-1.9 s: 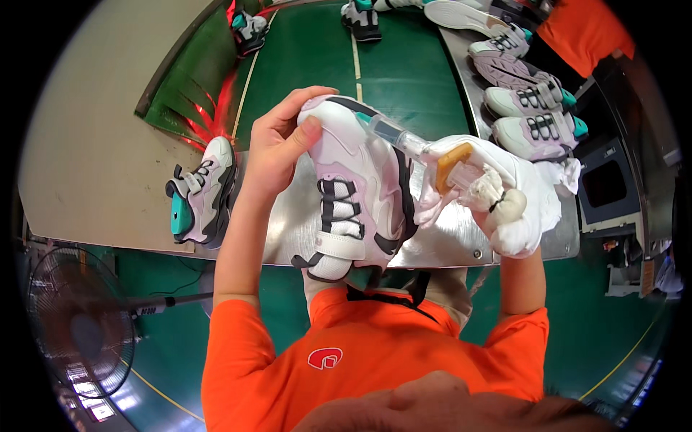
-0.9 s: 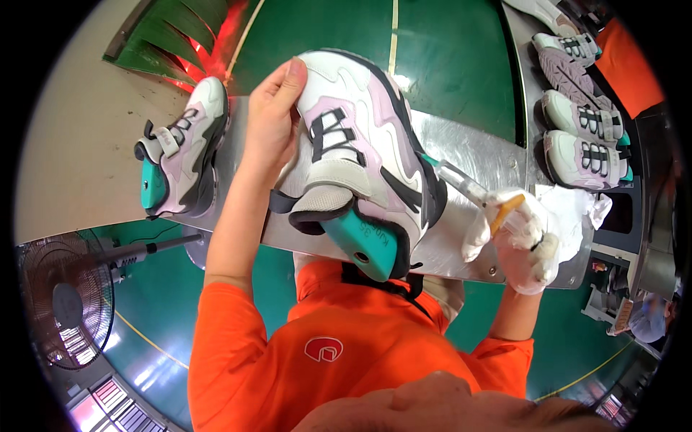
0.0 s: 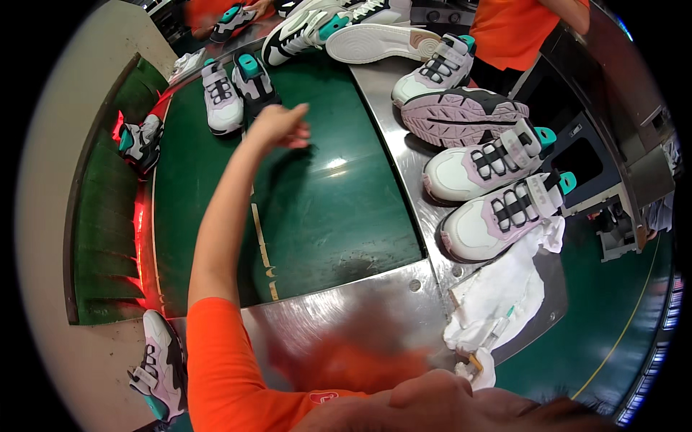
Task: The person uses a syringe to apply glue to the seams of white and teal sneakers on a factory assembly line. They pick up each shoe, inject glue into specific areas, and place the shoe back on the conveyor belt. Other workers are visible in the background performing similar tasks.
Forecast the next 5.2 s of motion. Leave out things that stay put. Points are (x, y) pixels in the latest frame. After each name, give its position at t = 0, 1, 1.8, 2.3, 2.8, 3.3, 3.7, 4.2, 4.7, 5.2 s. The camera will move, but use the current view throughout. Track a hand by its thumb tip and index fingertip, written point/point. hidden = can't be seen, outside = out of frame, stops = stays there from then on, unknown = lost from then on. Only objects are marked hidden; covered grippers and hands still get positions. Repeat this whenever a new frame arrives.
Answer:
glue syringe with teal tip: (489, 340) (469, 335) (487, 362) (440, 420) (395, 424) (420, 426) (437, 426) (504, 358) (487, 328) (495, 317)
white and lilac sneaker: (435, 71) (192, 346) outside outside outside outside outside (258, 417) (221, 356) (208, 119)
left hand: (307, 102)/(302, 123) (182, 372)/(187, 360) (288, 384)/(269, 369) (286, 431)/outside (281, 431)/outside outside outside (250, 408)/(207, 392) (209, 347)/(186, 327) (193, 95)/(170, 97)
right hand: (433, 372)/(455, 364) (422, 369)/(461, 346) (466, 390)/(484, 353) outside/(457, 424) outside/(413, 411) outside/(433, 414) outside/(449, 417) (473, 404)/(503, 349) (452, 348)/(485, 326) (446, 341)/(470, 327)

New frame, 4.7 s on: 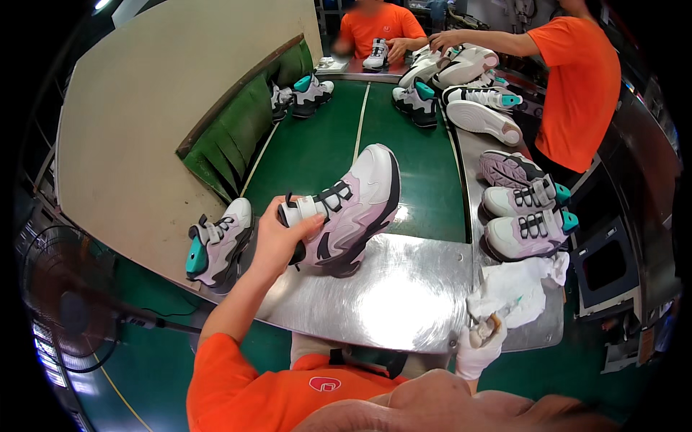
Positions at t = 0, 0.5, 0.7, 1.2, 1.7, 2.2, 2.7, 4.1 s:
white and lilac sneaker: (344, 211) (357, 110) (365, 94) (372, 93) (372, 93) (372, 93) (372, 93) hidden
white and lilac sneaker: (510, 171) (510, 171) (510, 171) (509, 169) (512, 152) (311, 271) (366, 304) (336, 320)
left hand: (319, 217)/(304, 202) (354, 89)/(334, 81) (372, 107)/(351, 90) (479, 136)/(477, 173) (482, 135)/(481, 134) (288, 311)/(278, 302) (330, 286)/(353, 236) (309, 336)/(310, 324)
right hand: (465, 329)/(496, 315) (459, 335)/(482, 325) (455, 336)/(481, 324) (446, 337)/(480, 326) (452, 318)/(484, 308) (457, 315)/(488, 304) (458, 315)/(491, 303) (491, 352)/(504, 320)

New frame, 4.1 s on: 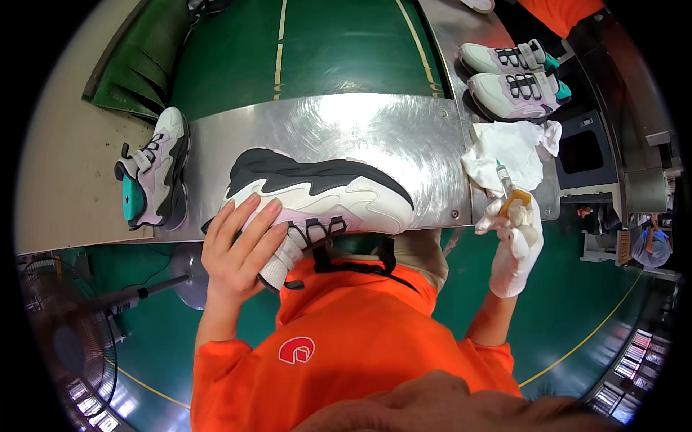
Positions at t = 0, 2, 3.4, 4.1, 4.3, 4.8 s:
glue syringe with teal tip: (509, 189) (483, 239) (465, 266) (492, 252) (470, 177) (486, 204)
white and lilac sneaker: (314, 211) (343, 209) (342, 217) (343, 211) (337, 210) (350, 183)
left hand: (285, 243)/(281, 226) (312, 245)/(314, 220) (313, 246)/(307, 218) (313, 241)/(311, 217) (310, 241)/(309, 219) (309, 208)/(305, 175)
right hand: (510, 226)/(512, 189) (538, 316)/(493, 247) (500, 340)/(476, 280) (519, 321)/(498, 260) (434, 255)/(465, 184) (433, 265)/(477, 216)

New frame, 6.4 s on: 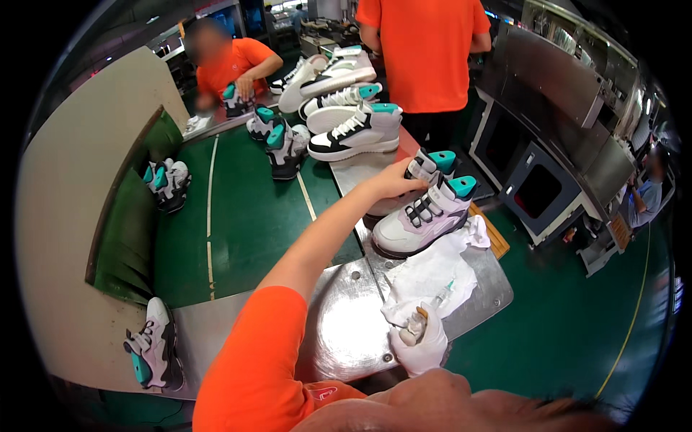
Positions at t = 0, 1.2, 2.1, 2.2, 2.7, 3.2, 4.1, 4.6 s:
glue syringe with teal tip: (430, 308) (416, 319) (358, 364) (331, 367) (374, 334) (428, 311) (429, 327) (417, 311)
white and lilac sneaker: (416, 178) (254, 361) (234, 378) (234, 378) (229, 373) (212, 341) (240, 159) (233, 166)
white and lilac sneaker: (424, 218) (424, 218) (424, 218) (424, 218) (424, 218) (424, 218) (424, 218) (405, 214)
left hand: (426, 186)/(423, 168) (252, 335)/(262, 316) (228, 405)/(224, 403) (229, 405)/(226, 404) (229, 400)/(208, 391) (210, 372)/(175, 357) (244, 146)/(229, 133) (421, 226)/(404, 191)
right hand: (394, 331)/(423, 306) (402, 347)/(411, 316) (377, 398)/(373, 359) (374, 413)/(349, 369) (392, 383)/(392, 324) (404, 336)/(425, 307) (389, 365)/(414, 336) (382, 335)/(411, 305)

